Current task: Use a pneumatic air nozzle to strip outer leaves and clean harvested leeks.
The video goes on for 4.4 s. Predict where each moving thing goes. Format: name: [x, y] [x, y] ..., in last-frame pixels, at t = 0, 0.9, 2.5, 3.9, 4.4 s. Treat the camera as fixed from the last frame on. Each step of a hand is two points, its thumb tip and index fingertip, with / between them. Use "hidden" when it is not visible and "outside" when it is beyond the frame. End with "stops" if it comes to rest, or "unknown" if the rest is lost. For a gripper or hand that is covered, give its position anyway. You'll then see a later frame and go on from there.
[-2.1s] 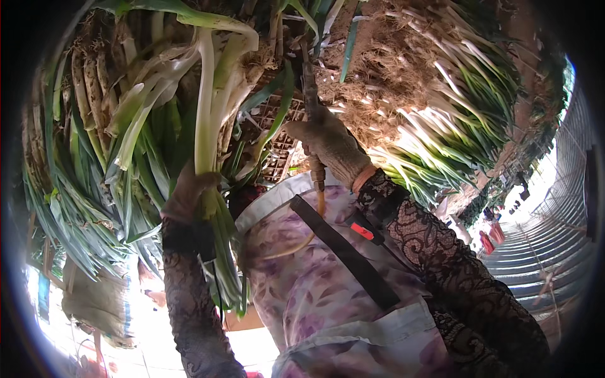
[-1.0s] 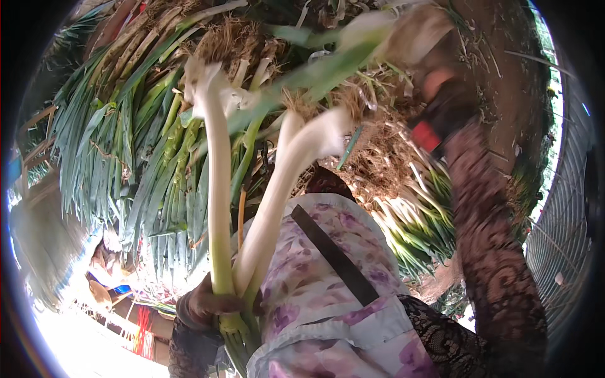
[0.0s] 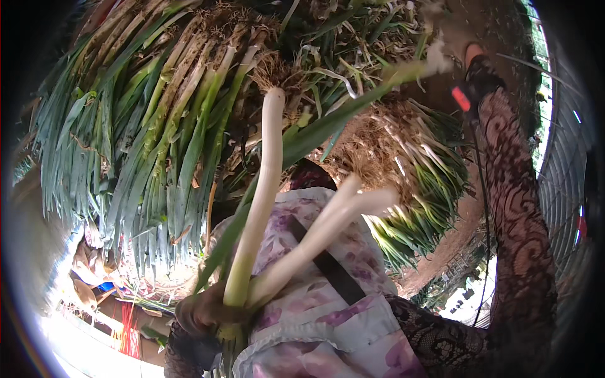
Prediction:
bunch of three leeks: [265, 246] [242, 214] [523, 190] hidden hidden
left hand: [245, 322]/[267, 295] [234, 269]/[257, 244] [170, 247]/[169, 246] [212, 184]/[208, 168] [205, 190]/[197, 176]
right hand: [420, 17]/outside [380, 91]/[386, 88] [555, 202]/[558, 202] [330, 182]/[330, 174] [389, 172]/[387, 175]

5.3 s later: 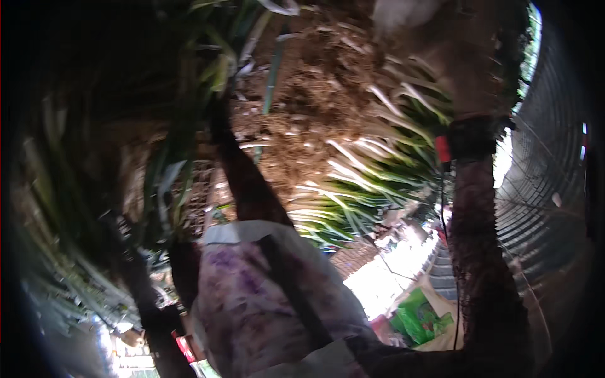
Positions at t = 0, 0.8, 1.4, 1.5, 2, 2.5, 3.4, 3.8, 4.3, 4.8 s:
metal air nozzle with hose: hidden hidden [275, 203] [277, 201] [278, 202] [253, 206] [102, 184] [105, 180] [133, 278] [128, 275]
slender leek: hidden [66, 190] [66, 190] [66, 190] [66, 190] [66, 190] [74, 175] [85, 177] [82, 236] [88, 278]
clump of green leaf scraps: [170, 156] [170, 156] [176, 150] [177, 145] [179, 75] hidden hidden hidden hidden hidden
left hand: [123, 244]/[108, 241] [205, 269]/[170, 243] [189, 185]/[153, 162] [179, 178]/[144, 164] [77, 88]/[77, 76] [59, 247]/[51, 233] [98, 209]/[80, 214] [104, 203]/[92, 200] [108, 267]/[94, 242] [122, 311]/[115, 288]
right hand: [396, 72]/[396, 62] [209, 235]/[200, 199] [261, 233]/[252, 223] [263, 231]/[251, 219] [263, 218]/[257, 203] [246, 237]/[253, 198] [145, 238]/[130, 193] [137, 229]/[133, 193] [170, 315]/[145, 271] [151, 294]/[131, 256]

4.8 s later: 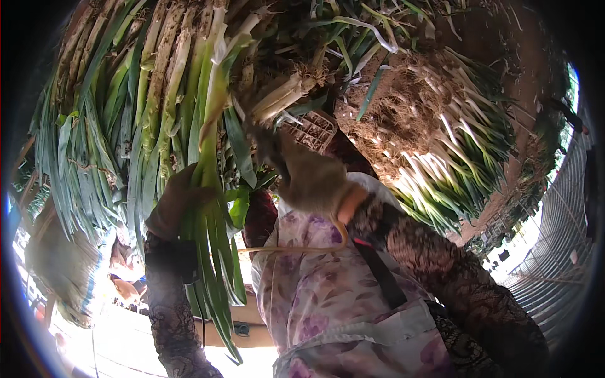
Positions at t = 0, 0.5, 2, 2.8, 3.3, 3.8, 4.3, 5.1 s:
metal air nozzle with hose: [268, 146] [275, 148] [280, 151] [258, 70] [252, 95] [246, 58] [257, 74] [269, 56]
slender leek: [211, 132] [228, 167] [243, 116] stops
long leek: [197, 90] [197, 90] [205, 83] [208, 87] [210, 87] [204, 88] [206, 97] [207, 103]
left hand: [212, 190]/[213, 171] [232, 230]/[227, 191] [222, 114]/[206, 96] [229, 116]/[187, 91] [218, 131]/[189, 104] [217, 131]/[196, 98] [202, 131]/[194, 111] [207, 141]/[207, 108]
right hand: [282, 170]/[283, 132] [293, 182]/[294, 146] [299, 194]/[303, 141] [261, 120]/[260, 87] [262, 135]/[257, 97] [267, 96]/[270, 73] [272, 103]/[275, 75] [272, 102]/[278, 79]

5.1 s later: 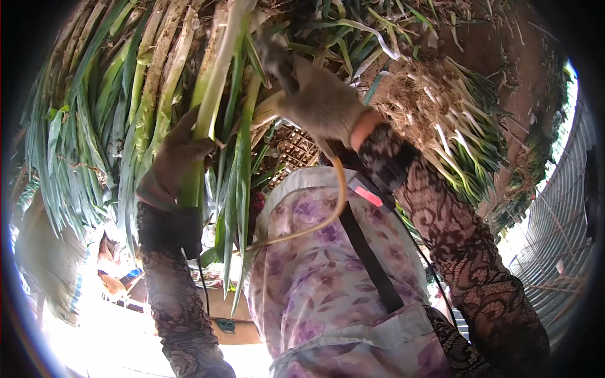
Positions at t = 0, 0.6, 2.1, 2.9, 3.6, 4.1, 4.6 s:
metal air nozzle with hose: [276, 61] [273, 94] [216, 141] [234, 123] [291, 120] [324, 123] [331, 103]
slender leek: [246, 118] [246, 118] [246, 118] [246, 118] [246, 118] [261, 103] [246, 113]
long leek: [209, 109] [220, 116] [218, 118] [218, 118] [218, 118] [251, 98] [223, 100]
thick leek: [198, 94] [198, 94] [167, 133] [176, 177] [202, 143] [255, 107] [231, 115]
left hand: [205, 146]/[206, 111] [227, 142]/[218, 114] [177, 160]/[168, 140] [192, 205]/[197, 192] [215, 168]/[204, 151] [253, 133]/[234, 126] [224, 153]/[214, 138]
right hand: [277, 112]/[282, 86] [290, 144]/[288, 108] [242, 174]/[222, 140] [262, 155]/[256, 131] [294, 170]/[292, 124] [315, 153]/[315, 143] [310, 136]/[314, 118]

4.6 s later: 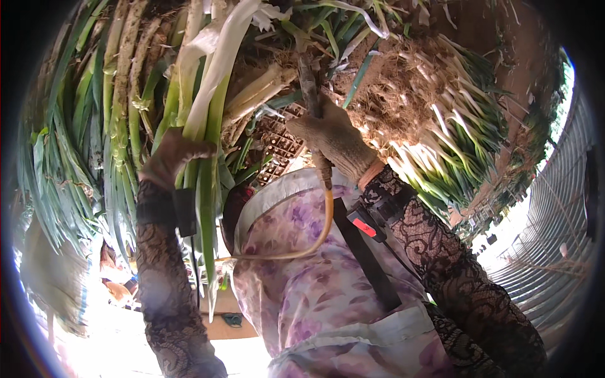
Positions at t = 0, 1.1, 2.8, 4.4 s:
slender leek: [216, 109] [246, 243] [232, 258] [244, 248]
long leek: [187, 99] [228, 257] [207, 263] [226, 244]
thick leek: [199, 113] [287, 268] [177, 263] [221, 226]
pale green leek leaf: hidden [200, 77] outside hidden
left hand: [203, 153]/[193, 138] [247, 282]/[234, 276] [225, 322]/[225, 286] [230, 286]/[221, 257]
right hand: [287, 127]/[293, 105] [286, 127]/[260, 53] unknown

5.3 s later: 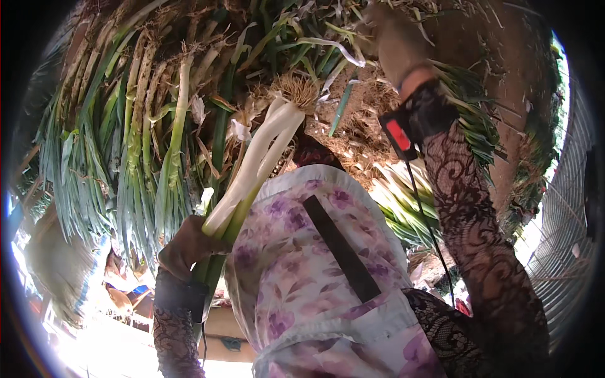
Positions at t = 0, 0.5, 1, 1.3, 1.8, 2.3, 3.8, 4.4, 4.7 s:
metal air nozzle with hose: hidden hidden hidden hidden hidden hidden hidden [320, 111] [281, 147]
slender leek: [248, 194] [213, 229] outside [539, 242] [510, 199] hidden hidden hidden hidden
long leek: [238, 194] [188, 225] outside [548, 231] [511, 194] hidden hidden hidden hidden
thick leek: [230, 198] [165, 223] [173, 342] [561, 218] [513, 188] hidden hidden hidden hidden
dry leek skin strip: hidden hidden hidden hidden hidden hidden [235, 79] [261, 85] [240, 134]
left hand: [225, 248]/[214, 231] [192, 286]/[209, 236] [129, 244]/[119, 227] [175, 278]/[171, 274] [175, 258]/[170, 253] [169, 260]/[164, 253] [255, 152]/[248, 130] [259, 232]/[262, 214] [189, 187]/[177, 175]
right hand: [362, 19]/[356, 12] [211, 207]/[195, 183] unknown

